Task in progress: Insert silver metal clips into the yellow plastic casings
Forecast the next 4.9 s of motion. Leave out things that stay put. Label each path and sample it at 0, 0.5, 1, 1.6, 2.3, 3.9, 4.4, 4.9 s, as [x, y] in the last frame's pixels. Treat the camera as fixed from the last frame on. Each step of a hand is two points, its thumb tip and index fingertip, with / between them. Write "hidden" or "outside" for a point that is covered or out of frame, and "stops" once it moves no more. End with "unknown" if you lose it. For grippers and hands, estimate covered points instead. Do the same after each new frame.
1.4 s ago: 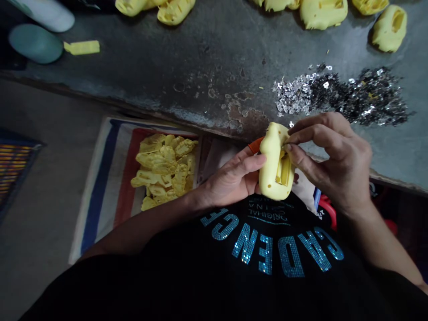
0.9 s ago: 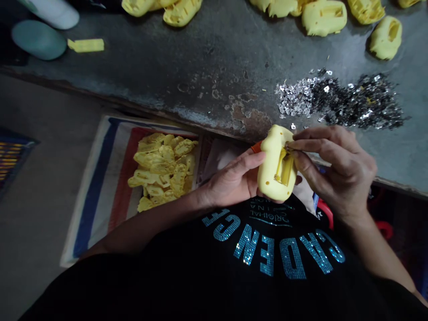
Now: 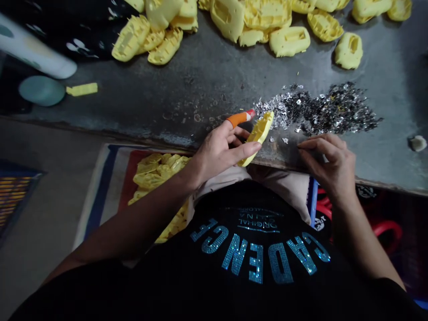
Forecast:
yellow plastic casing: [257, 138] [222, 151] [246, 174] [248, 176] [245, 180] hidden hidden hidden
yellow plastic casing: [227, 18] [227, 18] [227, 18] [227, 18] [227, 18] [224, 19] [200, 144] [272, 181]
silver metal clip: hidden [272, 138] [256, 159] [254, 162] [251, 164] hidden hidden hidden
left hand: [262, 145]/[255, 117] [207, 142]/[232, 140] [225, 160]/[260, 152] [231, 167]/[255, 160] [225, 166]/[264, 161] unknown
right hand: [300, 149]/[298, 149] [272, 138]/[279, 146] [258, 161]/[264, 164] [258, 159]/[260, 164] [265, 167]/[250, 166] [210, 15]/outside [198, 141]/[215, 118] [284, 184]/[285, 163]

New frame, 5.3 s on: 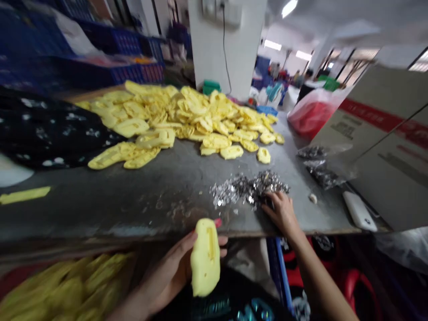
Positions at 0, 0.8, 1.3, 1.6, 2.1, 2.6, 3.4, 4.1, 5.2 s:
yellow plastic casing: [205, 258] [217, 239] [215, 247] [214, 251] [220, 246] [219, 245] [221, 248] [223, 258] [221, 265]
silver metal clip: hidden hidden hidden hidden [281, 201] [278, 212] [272, 213] [238, 231] [236, 235]
left hand: [201, 225]/[217, 224] [209, 224]/[229, 223] [207, 223]/[231, 228] [211, 222]/[232, 227] [214, 227]/[233, 232] [213, 224]/[232, 231] [214, 228]/[235, 234] [216, 230]/[240, 226] [219, 235]/[241, 237]
right hand: [264, 204]/[262, 195] [260, 208]/[256, 208] [266, 214]/[262, 212] [257, 219]/[258, 219] [282, 204]/[278, 202] [282, 214]/[281, 215] [275, 214]/[274, 213] [241, 236]/[237, 235] [244, 239]/[235, 238]

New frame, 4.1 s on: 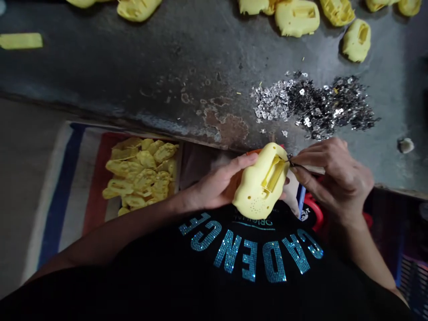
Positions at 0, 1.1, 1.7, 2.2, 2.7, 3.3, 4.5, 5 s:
yellow plastic casing: [261, 181] [259, 188] [265, 183] [267, 184] [223, 157] [260, 167] [260, 175] [252, 174]
silver metal clip: hidden hidden hidden hidden [263, 175] [287, 167] [275, 165] hidden
left hand: [261, 151]/[284, 153] [268, 160]/[286, 166] [263, 171]/[275, 152] [255, 201]/[273, 170] [229, 182]/[237, 129] [254, 153]/[278, 155] [253, 155]/[285, 163] unknown
right hand: [290, 167]/[289, 165] [293, 171]/[286, 168] [283, 170]/[284, 158] [279, 178]/[284, 168] [274, 172]/[269, 170] [291, 172]/[290, 171] [281, 175]/[268, 171] unknown

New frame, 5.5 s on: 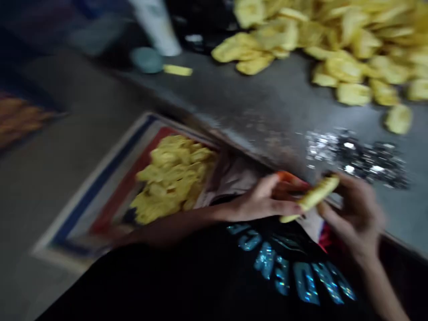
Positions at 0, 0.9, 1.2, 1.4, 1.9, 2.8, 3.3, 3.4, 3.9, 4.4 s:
yellow plastic casing: [312, 197] [289, 168] [305, 188] [307, 193] [310, 198] [309, 197] [312, 197] [313, 196] [324, 169] [315, 156]
silver metal clip: hidden hidden [326, 176] [323, 183] [322, 189] [320, 192] [324, 192] [321, 189] hidden hidden
left hand: [314, 221]/[312, 195] [287, 157]/[296, 160] [304, 169]/[318, 175] [309, 179]/[323, 184] [309, 182]/[322, 189] [310, 181]/[321, 188] [314, 182]/[322, 188] [313, 180]/[322, 188] [336, 176]/[318, 151] [322, 145]/[319, 151]

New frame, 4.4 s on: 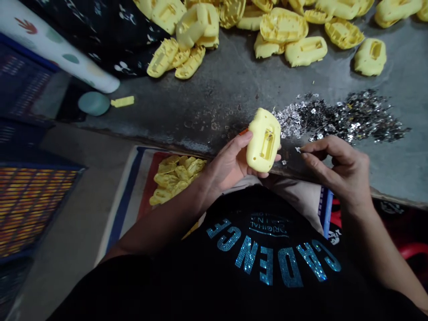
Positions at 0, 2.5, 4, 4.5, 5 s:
yellow plastic casing: [284, 26] hidden [250, 186] [273, 197] [278, 200]
silver metal clip: hidden [364, 165] [367, 170] [324, 180] [296, 179]
right hand: [301, 155]/[301, 155] [365, 170]/[362, 168] [375, 174]/[373, 172] [327, 188]/[329, 189] [299, 190]/[288, 183]

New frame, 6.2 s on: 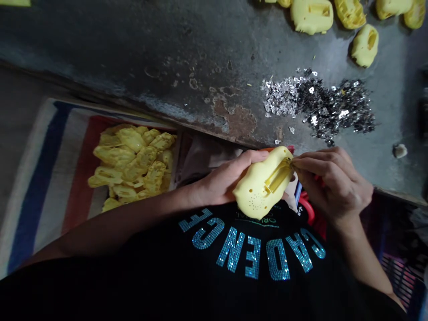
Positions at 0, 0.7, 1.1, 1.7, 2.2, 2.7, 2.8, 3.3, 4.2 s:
yellow plastic casing: [264, 182] [262, 183] [261, 180] [266, 180] [260, 176] [217, 132] [225, 126] [252, 154] [263, 165]
silver metal clip: hidden hidden hidden hidden hidden [277, 142] [278, 143] [282, 144] [279, 154]
left hand: [276, 150]/[294, 152] [275, 150]/[296, 153] [270, 147]/[294, 149] [273, 167]/[283, 148] [256, 168]/[273, 161] [223, 162]/[236, 123] [216, 140]/[230, 108] [240, 140]/[263, 136] [260, 142]/[279, 147]
right hand: [294, 168]/[288, 165] [294, 166]/[287, 165] [296, 169]/[286, 165] [280, 166]/[281, 154] [279, 163]/[285, 154] [274, 154]/[272, 151] [284, 146]/[281, 148] [281, 144]/[284, 150] [282, 159]/[286, 163]

